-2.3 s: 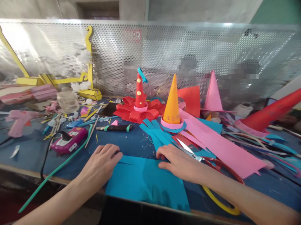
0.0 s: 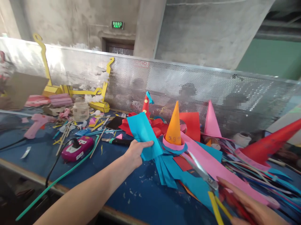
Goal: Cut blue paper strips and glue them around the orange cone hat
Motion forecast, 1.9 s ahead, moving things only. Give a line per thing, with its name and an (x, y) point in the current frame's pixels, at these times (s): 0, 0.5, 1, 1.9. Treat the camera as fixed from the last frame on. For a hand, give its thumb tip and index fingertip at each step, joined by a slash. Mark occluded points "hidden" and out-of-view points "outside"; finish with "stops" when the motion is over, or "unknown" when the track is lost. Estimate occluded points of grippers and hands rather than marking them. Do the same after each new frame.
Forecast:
blue paper sheet: (145, 136) (143, 132) (140, 128) (139, 121)
red and yellow scissors: hidden (196, 183) (182, 180) (175, 170)
left hand: (156, 142)/(152, 139) (153, 136)/(151, 134) (152, 133)/(150, 130) (154, 132)/(150, 128)

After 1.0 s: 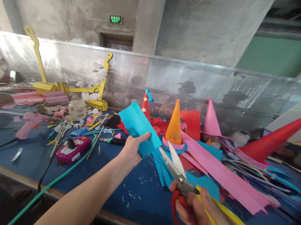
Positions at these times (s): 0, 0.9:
blue paper sheet: (140, 128) (139, 121)
red and yellow scissors: (184, 184) (177, 174)
right hand: (200, 182)/(169, 185) (196, 176)/(164, 177)

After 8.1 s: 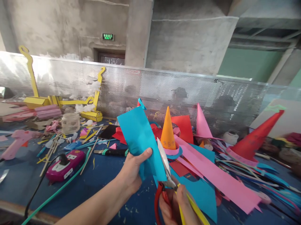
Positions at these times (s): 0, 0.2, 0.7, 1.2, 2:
left hand: (153, 148)/(149, 144) (154, 149)/(150, 144) (154, 150)/(149, 144) (156, 151)/(151, 146) (158, 153)/(154, 148)
right hand: (177, 183)/(165, 212) (180, 178)/(166, 212) (179, 178)/(167, 213) (180, 176)/(165, 212) (182, 176)/(156, 182)

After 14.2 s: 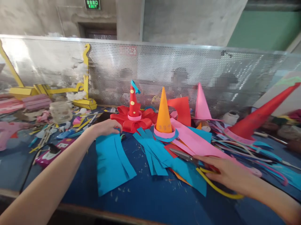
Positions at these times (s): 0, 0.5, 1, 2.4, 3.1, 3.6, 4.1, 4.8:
blue paper sheet: (113, 162) (117, 166) (117, 169) (113, 171) stops
red and yellow scissors: (198, 163) (199, 163) (199, 163) (199, 163) (185, 169) (181, 163) stops
long blue paper strip: (126, 159) (129, 165) (148, 156) (153, 169) (153, 172) (153, 175) (147, 177) (147, 177)
bunch of blue paper strips: (153, 153) (153, 153) (153, 153) (154, 164) (153, 167) (152, 169) (148, 165) (148, 165)
left hand: (119, 132)/(121, 134) (126, 130)/(127, 130) (130, 128)/(128, 131) (141, 159)/(157, 159) unknown
right hand: (207, 171)/(193, 158) (133, 153)/(137, 146) (143, 143)/(145, 144) (172, 169)/(161, 160) (203, 185)/(188, 169) (204, 158)/(199, 150) (177, 145)/(172, 146) (176, 141)/(168, 136)

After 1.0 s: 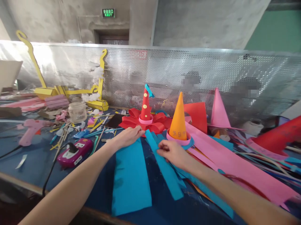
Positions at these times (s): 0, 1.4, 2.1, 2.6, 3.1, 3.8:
red and yellow scissors: (225, 176) (225, 176) (205, 184) (199, 176) stops
long blue paper strip: (165, 166) (171, 181) (172, 185) (173, 188) (169, 191) (169, 191)
bunch of blue paper strips: (172, 167) (171, 175) (170, 178) (168, 180) (164, 175) (164, 175)
left hand: (144, 133)/(141, 136) (156, 168)/(173, 169) unknown
right hand: (158, 151)/(160, 151) (192, 183)/(179, 171) (229, 207)/(209, 184) (228, 173)/(221, 164) (194, 155)/(189, 155) (195, 151)/(185, 144)

